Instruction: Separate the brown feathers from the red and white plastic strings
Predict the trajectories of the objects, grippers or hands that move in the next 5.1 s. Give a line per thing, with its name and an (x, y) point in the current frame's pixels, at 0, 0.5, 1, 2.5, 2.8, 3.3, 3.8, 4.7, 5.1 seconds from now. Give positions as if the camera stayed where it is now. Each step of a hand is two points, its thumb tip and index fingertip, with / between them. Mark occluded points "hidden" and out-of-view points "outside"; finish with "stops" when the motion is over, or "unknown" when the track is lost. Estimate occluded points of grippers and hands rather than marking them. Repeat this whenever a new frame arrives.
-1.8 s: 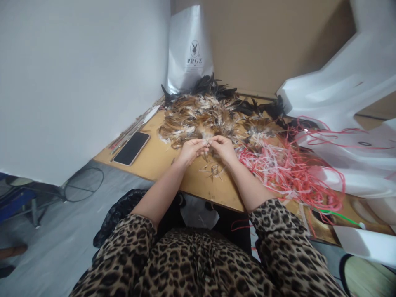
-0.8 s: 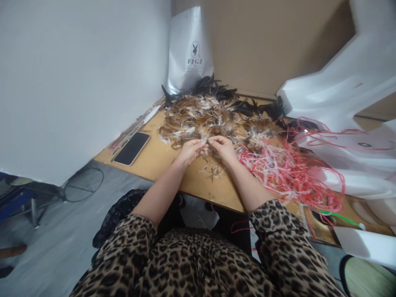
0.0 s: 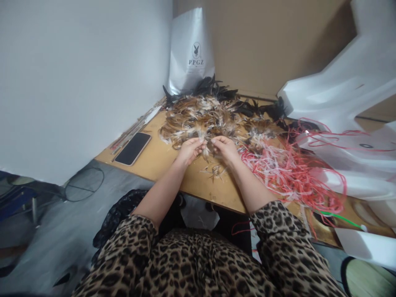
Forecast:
small bunch of brown feathers: (203, 136) (206, 140) (207, 139) (195, 131) (196, 132) (205, 138) (207, 139) (205, 137) (207, 142)
left hand: (204, 140)/(203, 140) (208, 143)/(207, 144) (208, 143)/(206, 144) (197, 136)/(197, 136) (199, 138)/(199, 137) (207, 144)/(208, 143) (208, 146)/(208, 146) (204, 142)/(204, 141) (209, 143)/(206, 143)
right hand: (212, 140)/(213, 142) (215, 145)/(215, 145) (215, 141)/(216, 142) (207, 149)/(208, 149) (210, 145)/(210, 147) (210, 141)/(212, 142) (209, 142)/(209, 142) (211, 143)/(211, 143) (211, 151)/(211, 150)

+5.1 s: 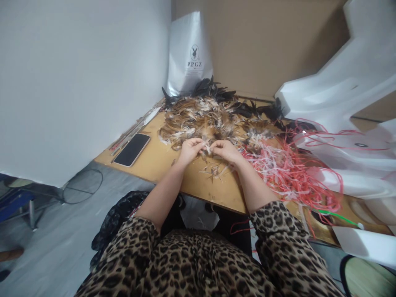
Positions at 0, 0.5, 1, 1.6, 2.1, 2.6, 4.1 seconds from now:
small bunch of brown feathers: (206, 143) (207, 141) (206, 139) (204, 137) (202, 138) (192, 131) (200, 133)
left hand: (207, 143)/(205, 143) (209, 146)/(206, 146) (207, 145)/(205, 145) (205, 144)/(206, 144) (205, 144)/(205, 143) (194, 137)/(195, 136) (204, 139)/(203, 139)
right hand: (210, 151)/(210, 151) (211, 146)/(212, 146) (209, 143)/(210, 144) (209, 143)/(211, 139) (204, 146)/(207, 140) (211, 140)/(211, 140) (209, 140)/(212, 142)

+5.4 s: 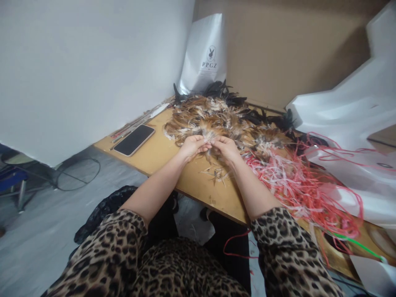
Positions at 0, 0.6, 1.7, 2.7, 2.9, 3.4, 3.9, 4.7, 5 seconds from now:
small bunch of brown feathers: (209, 135) (210, 136) (210, 134) (206, 133) (206, 133) (196, 127) (197, 128) (206, 133) (207, 134)
left hand: (209, 140)/(208, 141) (211, 140)/(209, 143) (213, 144)/(212, 145) (208, 140)/(209, 140) (209, 141)/(210, 141) (198, 132)/(200, 131) (200, 133)/(201, 133) (208, 141)/(209, 140) (209, 143)/(211, 144)

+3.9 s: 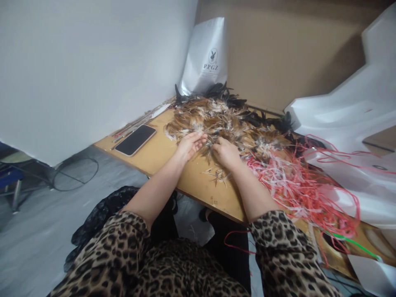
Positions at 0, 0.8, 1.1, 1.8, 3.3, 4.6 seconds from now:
small bunch of brown feathers: (199, 129) (208, 135) (209, 135) (208, 135) (203, 132) (211, 134)
left hand: (202, 134)/(203, 134) (210, 142)/(211, 141) (212, 144)/(213, 144) (211, 141)/(211, 142) (207, 138)/(207, 138) (211, 142)/(210, 143)
right hand: (213, 150)/(212, 151) (219, 142)/(220, 142) (216, 144)/(216, 144) (217, 139)/(219, 143) (214, 150)/(213, 150) (217, 141)/(217, 142)

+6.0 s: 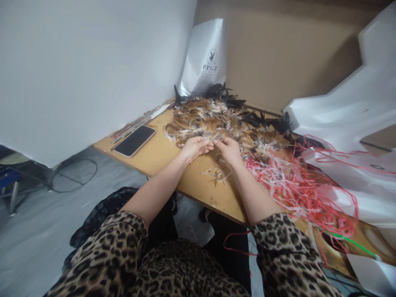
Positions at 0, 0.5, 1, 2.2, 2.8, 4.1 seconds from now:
small bunch of brown feathers: (209, 135) (210, 135) (211, 135) (198, 128) (209, 134) (210, 135)
left hand: (211, 141)/(210, 143) (213, 143)/(212, 145) (214, 146)/(214, 147) (202, 132)/(202, 134) (212, 143)/(213, 143) (212, 142)/(212, 143)

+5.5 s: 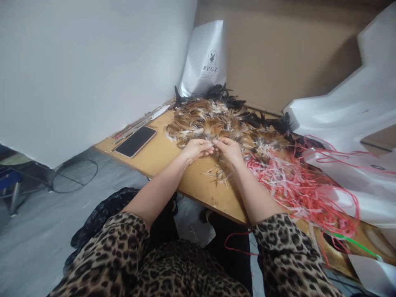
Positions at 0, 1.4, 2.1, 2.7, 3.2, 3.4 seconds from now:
small bunch of brown feathers: (211, 135) (199, 128) (208, 135) stops
left hand: (214, 145)/(213, 147) (202, 133)/(203, 134) (212, 144)/(213, 144) (211, 144)/(212, 143) (213, 145)/(213, 146) (214, 145)/(213, 147)
right hand: (213, 141)/(216, 145) (207, 152)/(208, 151) (218, 139)/(219, 141) (214, 141)/(215, 143) stops

